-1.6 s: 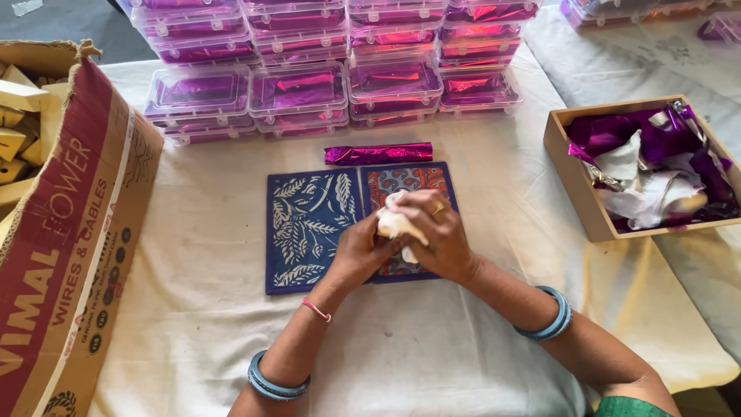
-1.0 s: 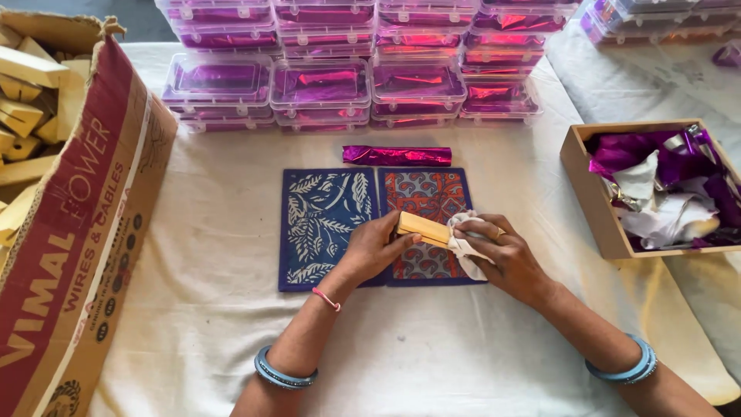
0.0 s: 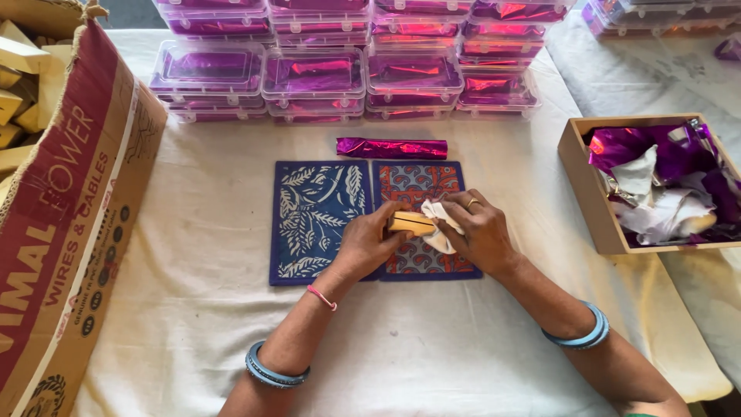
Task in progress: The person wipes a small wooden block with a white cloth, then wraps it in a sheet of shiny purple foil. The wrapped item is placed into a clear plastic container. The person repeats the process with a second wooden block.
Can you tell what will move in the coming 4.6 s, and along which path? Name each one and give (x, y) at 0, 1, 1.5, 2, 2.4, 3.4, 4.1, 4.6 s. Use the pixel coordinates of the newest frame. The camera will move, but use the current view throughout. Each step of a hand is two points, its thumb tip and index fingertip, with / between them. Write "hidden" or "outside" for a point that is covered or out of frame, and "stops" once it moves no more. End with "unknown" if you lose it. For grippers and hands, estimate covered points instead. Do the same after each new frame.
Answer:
white wiping cloth: (440, 226) (428, 234) (421, 234) (419, 232) (419, 235) (437, 235) stops
right hand: (436, 220)/(438, 204) (430, 236)/(420, 216) (422, 239)/(410, 217) (418, 234)/(412, 217) (419, 238)/(411, 220) (438, 229)/(434, 213) (435, 226)/(434, 211) (440, 222)/(440, 207)

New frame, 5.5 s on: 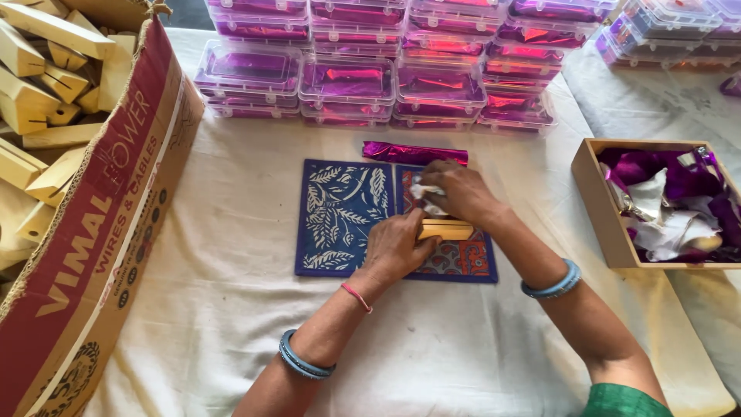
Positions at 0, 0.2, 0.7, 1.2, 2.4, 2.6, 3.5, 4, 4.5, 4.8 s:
small slotted wooden block: (442, 229) (441, 227) (437, 225) (434, 223) (428, 216) stops
white wiping cloth: (425, 195) (468, 210) (421, 237) (458, 220) (449, 223) (441, 224) (455, 222) (446, 224) stops
left hand: (439, 240)/(422, 224) (440, 238)/(419, 228) (425, 231)/(423, 207) (436, 243)/(436, 208) (439, 231)/(427, 218) (434, 231)/(423, 203) (439, 229)/(433, 202) (439, 227)/(426, 203) stops
right hand: (425, 198)/(420, 183) (465, 210)/(462, 194) (424, 237)/(418, 217) (458, 212)/(458, 195) (447, 214)/(449, 200) (443, 221)/(444, 205) (447, 205)/(449, 199) (443, 212)/(447, 199) stops

